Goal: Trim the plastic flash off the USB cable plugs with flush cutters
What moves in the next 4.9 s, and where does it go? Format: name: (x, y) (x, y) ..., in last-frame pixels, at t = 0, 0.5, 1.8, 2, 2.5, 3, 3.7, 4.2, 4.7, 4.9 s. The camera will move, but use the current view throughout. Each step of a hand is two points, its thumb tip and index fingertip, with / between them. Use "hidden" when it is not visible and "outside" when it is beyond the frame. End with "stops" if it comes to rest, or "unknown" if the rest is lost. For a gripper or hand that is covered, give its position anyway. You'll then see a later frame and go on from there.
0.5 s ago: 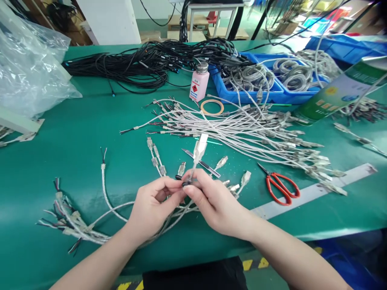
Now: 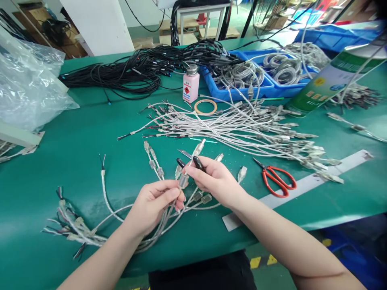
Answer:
black flush cutters: (193, 165) (185, 164) (193, 167) (182, 178) (183, 179) (191, 166) (193, 165) (205, 164) (241, 167) (250, 158)
silver USB cable with ferrite bead: (183, 181) (176, 180) (182, 185) (178, 183) (179, 184) (183, 186) (186, 185) (198, 175) (200, 181) (200, 181)
silver USB cable with ferrite bead: (177, 176) (177, 176) (177, 176) (177, 176) (177, 176) (177, 176) (177, 176) (177, 176) (166, 177) (177, 179)
left hand: (185, 188)/(184, 190) (181, 188)/(175, 186) (184, 192)/(179, 188) (181, 190)/(176, 187) (180, 193)/(175, 189) (183, 190)/(187, 195) (186, 197)/(188, 184) (180, 187)/(175, 186) (171, 176)/(169, 174) (179, 181)/(178, 177)
right hand: (186, 166)/(186, 173) (184, 170)/(177, 173) (185, 168)/(184, 175) (182, 181)/(174, 180) (182, 184)/(174, 181) (189, 164)/(184, 173) (189, 166)/(190, 175) (194, 167)/(198, 173) (229, 167)/(241, 178) (237, 160)/(243, 171)

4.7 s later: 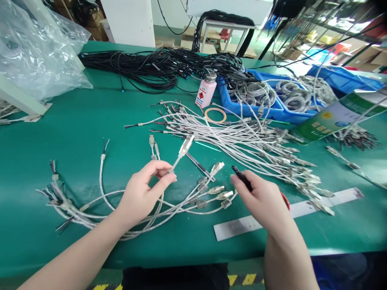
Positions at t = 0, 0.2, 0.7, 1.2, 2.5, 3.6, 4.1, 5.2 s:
black flush cutters: (243, 179) (255, 172) (216, 165) (213, 167) (197, 186) (195, 185) (195, 183) (195, 181)
silver USB cable with ferrite bead: (169, 173) (180, 178) (205, 183) (203, 185) (199, 182) (192, 182) (193, 184) (194, 180)
left hand: (174, 174)/(172, 171) (183, 180)/(182, 175) (206, 197)/(207, 192) (203, 198)/(202, 191) (197, 192)/(192, 188) (196, 191)/(189, 190) (195, 193)/(193, 190) (199, 189)/(189, 187)
right hand: (231, 177)/(241, 190) (241, 172)/(244, 184) (213, 160)/(205, 166) (208, 165)/(204, 174) (192, 190)/(189, 184) (192, 190)/(184, 178) (194, 191)/(188, 181) (192, 188)/(185, 176)

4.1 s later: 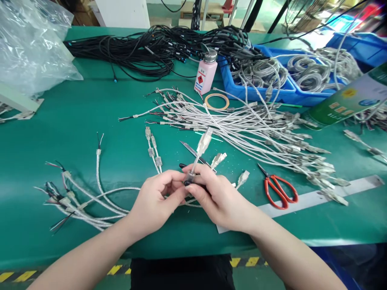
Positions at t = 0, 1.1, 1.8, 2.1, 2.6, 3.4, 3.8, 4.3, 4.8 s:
black flush cutters: (191, 177) (191, 175) (230, 151) stops
slim metal utility knife: (193, 151) (193, 151) (193, 151) (193, 148) (181, 153) (158, 170) (159, 168) (156, 164) (155, 168)
silver USB cable with ferrite bead: (190, 178) (189, 175) (188, 169) (186, 171) (175, 158) stops
left hand: (192, 187)/(190, 184) (195, 184)/(186, 181) (185, 181)/(186, 169) (183, 180)/(184, 167) (176, 173)/(177, 166) (174, 171)/(171, 168) (175, 171)/(172, 170) stops
right hand: (190, 186)/(184, 175) (188, 183)/(182, 170) (199, 150)/(199, 147) (199, 152)/(196, 149) (210, 157)/(201, 144) (190, 176)/(181, 165) stops

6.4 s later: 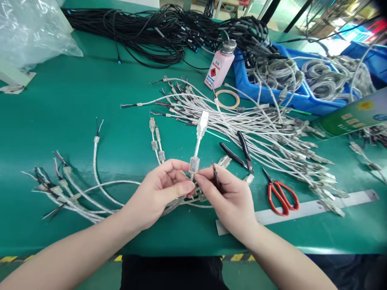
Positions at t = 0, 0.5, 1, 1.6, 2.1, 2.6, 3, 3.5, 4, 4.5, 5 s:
slim metal utility knife: (216, 177) (218, 177) (217, 179) (223, 177) (202, 182) (205, 178) (225, 180) (225, 176) (227, 168) stops
silver USB cable with ferrite bead: (194, 165) (196, 165) (194, 165) (194, 167) (186, 161) (187, 163) (192, 170) (196, 172) (194, 169) (194, 169) (198, 168)
left hand: (201, 183)/(194, 171) (198, 181)/(198, 172) (199, 183)/(197, 171) (197, 185)/(202, 169) (187, 179)/(198, 160) (188, 179)/(198, 161) (195, 186)/(197, 166) (197, 187)/(197, 169) (197, 185)/(198, 168) (196, 183)/(196, 166) (199, 185)/(199, 171)
right hand: (198, 177)/(197, 186) (199, 177)/(199, 186) (199, 178)/(199, 189) (206, 177)/(206, 188) (197, 185)/(189, 175) (198, 179)/(196, 171) (199, 183)/(195, 184) (201, 181)/(202, 186) (204, 177)/(204, 185) (200, 179)/(199, 180) (204, 174)/(202, 178)

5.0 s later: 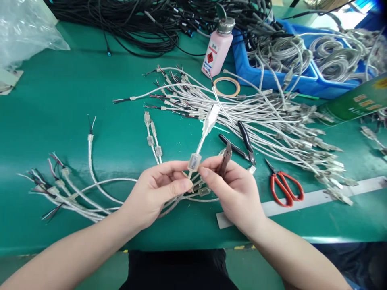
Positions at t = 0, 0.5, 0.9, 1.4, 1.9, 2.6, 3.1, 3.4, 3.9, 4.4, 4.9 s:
slim metal utility knife: (224, 160) (198, 173) (202, 171) (200, 169) (202, 167) (194, 173) (195, 172) (195, 177) (198, 175) (222, 166) (220, 160)
silver USB cable with ferrite bead: (194, 162) (182, 156) (183, 155) (183, 155) (183, 154) (180, 155) (181, 156) (181, 157) (182, 160) (202, 174) (199, 184)
left hand: (195, 180)/(195, 166) (187, 173)/(184, 160) (187, 172)/(182, 160) (186, 172)/(180, 161) (185, 170)/(182, 161) (182, 170)/(188, 155) (181, 172)/(191, 158) (182, 172)/(190, 159) (181, 175)/(188, 165) (196, 181)/(206, 173) (162, 155)/(154, 143)
right hand: (201, 168)/(199, 173) (197, 176)/(192, 161) (196, 172)/(198, 157) (195, 171)/(197, 158) (199, 169)/(201, 157) (197, 176)/(190, 168) (199, 174)/(191, 165) (199, 177)/(187, 174) (203, 173)/(196, 178) (227, 166)/(206, 163) (225, 163)/(207, 156)

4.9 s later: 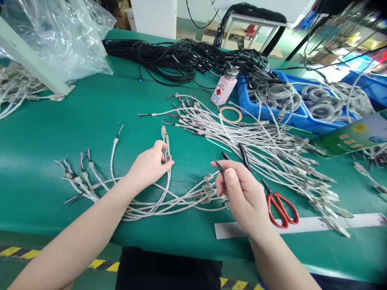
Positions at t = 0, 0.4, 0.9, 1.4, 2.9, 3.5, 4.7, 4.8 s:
slim metal utility knife: (221, 169) (235, 158) (240, 162) (241, 161) (205, 177) (205, 176) (236, 167) (242, 166)
silver USB cable with ferrite bead: (164, 151) (184, 146) (216, 177) (219, 178) (192, 157) (193, 157) (204, 169) (208, 174)
left hand: (172, 163)/(167, 151) (182, 161)/(179, 150) (204, 195)/(204, 190) (203, 199)/(207, 195) (194, 178)/(187, 179) (195, 178)/(189, 178) (198, 180)/(197, 194) (200, 187)/(201, 196)
right hand: (225, 171)/(211, 165) (228, 164)/(214, 163) (223, 161)/(214, 161) (223, 162)/(217, 171) (203, 180)/(201, 167) (203, 180)/(202, 166) (218, 170)/(210, 164) (221, 168)/(214, 170)

